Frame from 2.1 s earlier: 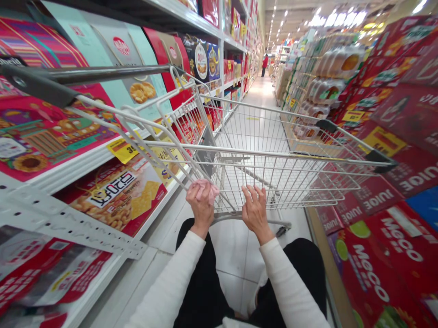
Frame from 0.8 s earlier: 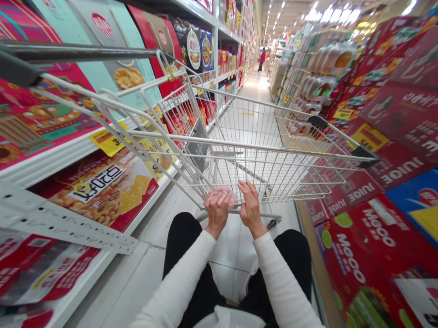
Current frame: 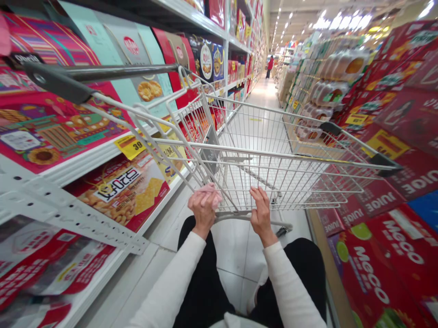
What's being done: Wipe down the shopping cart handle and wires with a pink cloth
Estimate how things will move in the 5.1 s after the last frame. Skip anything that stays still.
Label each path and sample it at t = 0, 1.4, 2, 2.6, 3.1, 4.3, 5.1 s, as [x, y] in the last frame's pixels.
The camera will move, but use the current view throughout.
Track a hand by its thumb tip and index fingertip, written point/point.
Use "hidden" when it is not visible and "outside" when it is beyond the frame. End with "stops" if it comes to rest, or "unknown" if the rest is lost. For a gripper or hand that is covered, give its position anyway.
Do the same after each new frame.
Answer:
pink cloth: [207, 196] [154, 143] [112, 99] [135, 111] [187, 120] [170, 68] [267, 91]
metal shopping cart: [257, 159] [249, 153] [251, 151] [258, 144] [265, 139] [274, 100] [276, 109]
left hand: [211, 196]/[211, 190] [164, 150]/[162, 137] [119, 107]/[120, 87] [151, 127]/[149, 113] [193, 132]/[197, 119] [176, 78]/[187, 69] [274, 101]/[271, 90]
right hand: [256, 209]/[249, 190] [219, 158]/[218, 150] [225, 157]/[224, 150] [243, 151]/[240, 146] [253, 147]/[252, 143] [238, 118]/[223, 88] [336, 93]/[299, 110]

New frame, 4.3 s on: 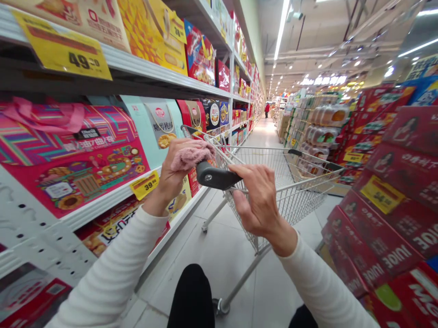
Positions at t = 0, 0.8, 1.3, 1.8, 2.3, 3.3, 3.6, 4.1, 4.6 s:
pink cloth: [191, 155] [258, 172] [238, 142] [267, 146] [236, 141] [239, 150] [216, 144] [292, 160] [230, 149]
metal shopping cart: [264, 182] [268, 181] [275, 183] [280, 187] [278, 186] [276, 185] [274, 184] [277, 180] [274, 182]
left hand: [194, 163]/[202, 151] [264, 180]/[262, 171] [243, 139]/[239, 147] [274, 149]/[264, 157] [240, 137]/[234, 143] [247, 157]/[242, 143] [227, 153]/[222, 142] [285, 157]/[297, 152] [239, 156]/[234, 142]
right hand: [238, 193]/[227, 173] [309, 177]/[286, 181] [342, 169]/[314, 180] [399, 176]/[355, 186] unknown

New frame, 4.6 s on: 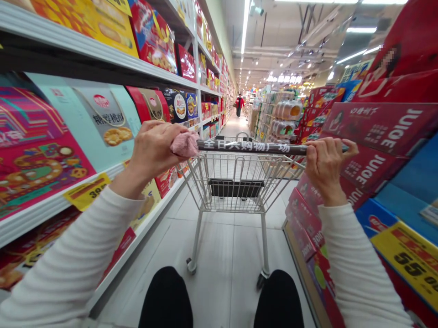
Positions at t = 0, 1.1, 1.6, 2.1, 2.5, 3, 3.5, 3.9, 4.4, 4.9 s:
pink cloth: [185, 145] [212, 146] [197, 157] [203, 157] [207, 157] [230, 178] [217, 174] [234, 173] [233, 174] [249, 186]
metal shopping cart: [236, 175] [236, 176] [236, 178] [237, 179] [235, 182] [221, 181] [217, 178] [223, 174] stops
left hand: [195, 152]/[189, 137] [229, 147]/[211, 150] [211, 161]/[212, 148] unknown
right hand: [312, 147]/[304, 151] [267, 146]/[256, 151] [280, 147]/[270, 153] [289, 145]/[276, 154] [299, 140]/[287, 152] [280, 157]/[259, 168] [299, 159]/[277, 172] [321, 158]/[295, 169] [336, 154]/[308, 166] [338, 154]/[309, 165]

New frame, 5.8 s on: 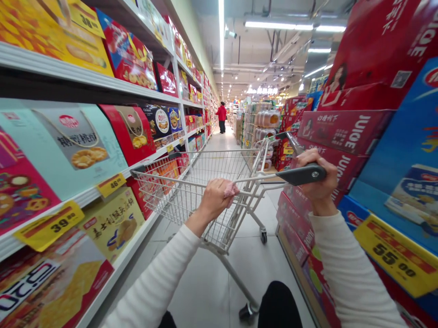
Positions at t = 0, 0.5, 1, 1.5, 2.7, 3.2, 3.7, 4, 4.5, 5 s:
pink cloth: [231, 191] [247, 193] [201, 194] [251, 193] [256, 190] [225, 195] [218, 197] [225, 198] [250, 209] [278, 202]
metal shopping cart: [204, 190] [207, 192] [207, 195] [208, 193] [211, 195] [212, 197] [207, 201] [208, 202] [213, 195] [214, 194]
left hand: [237, 190]/[233, 192] [246, 195]/[249, 192] [202, 196]/[205, 192] [260, 198]/[250, 192] [262, 194]/[253, 193] [227, 197]/[225, 194] [221, 199]/[218, 195] [224, 205]/[229, 192] [250, 216]/[258, 205] [272, 211]/[285, 201]
right hand: [325, 157]/[302, 171] [276, 176]/[274, 175] [268, 180]/[278, 181] [269, 181]/[278, 180] [271, 179]/[284, 180] [275, 180]/[286, 179] [277, 181]/[287, 179] [278, 179]/[284, 179] [276, 180]/[279, 179] [296, 185]/[292, 182]

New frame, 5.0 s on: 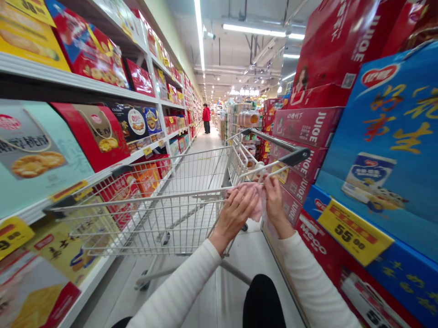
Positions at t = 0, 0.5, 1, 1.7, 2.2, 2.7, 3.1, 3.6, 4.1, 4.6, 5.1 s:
pink cloth: [250, 199] [239, 212] [250, 213] [241, 220] [242, 220] [231, 212] [225, 227] [226, 226] [226, 217] [226, 208] [216, 210]
left hand: [245, 208]/[256, 197] [238, 218]/[247, 208] [248, 219]/[257, 211] [241, 225]/[249, 215] [242, 226]/[248, 215] [233, 218]/[239, 210] [228, 227]/[228, 219] [227, 228]/[229, 218] unknown
right hand: [266, 181]/[264, 178] [263, 178]/[256, 176] [263, 182]/[253, 182] [266, 182]/[257, 182] [266, 182]/[257, 182] unknown

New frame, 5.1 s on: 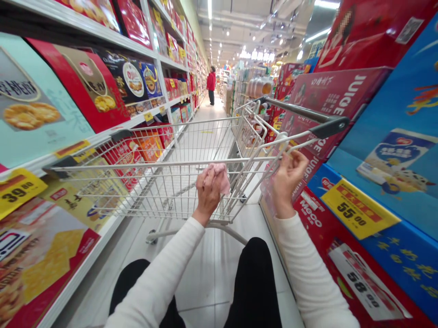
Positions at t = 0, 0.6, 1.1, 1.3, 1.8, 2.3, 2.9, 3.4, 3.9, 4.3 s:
pink cloth: [219, 178] [204, 164] [230, 182] [222, 198] [219, 200] [220, 195] [226, 199] [239, 192] [244, 197] [235, 204]
metal shopping cart: [194, 167] [192, 166] [190, 165] [191, 164] [195, 161] [195, 163] [199, 163] stops
left hand: [219, 183]/[224, 172] [199, 168]/[206, 153] [225, 189]/[237, 181] [219, 200]/[230, 190] [218, 204]/[225, 194] [222, 201]/[229, 192] [229, 205]/[234, 194] [239, 198]/[247, 188] [247, 205]/[256, 198] [235, 212]/[242, 206]
right hand: [288, 156]/[286, 152] [236, 162]/[234, 161] [249, 175]/[243, 160] [275, 183]/[275, 171] [269, 179]/[249, 174] [267, 180]/[247, 177] stops

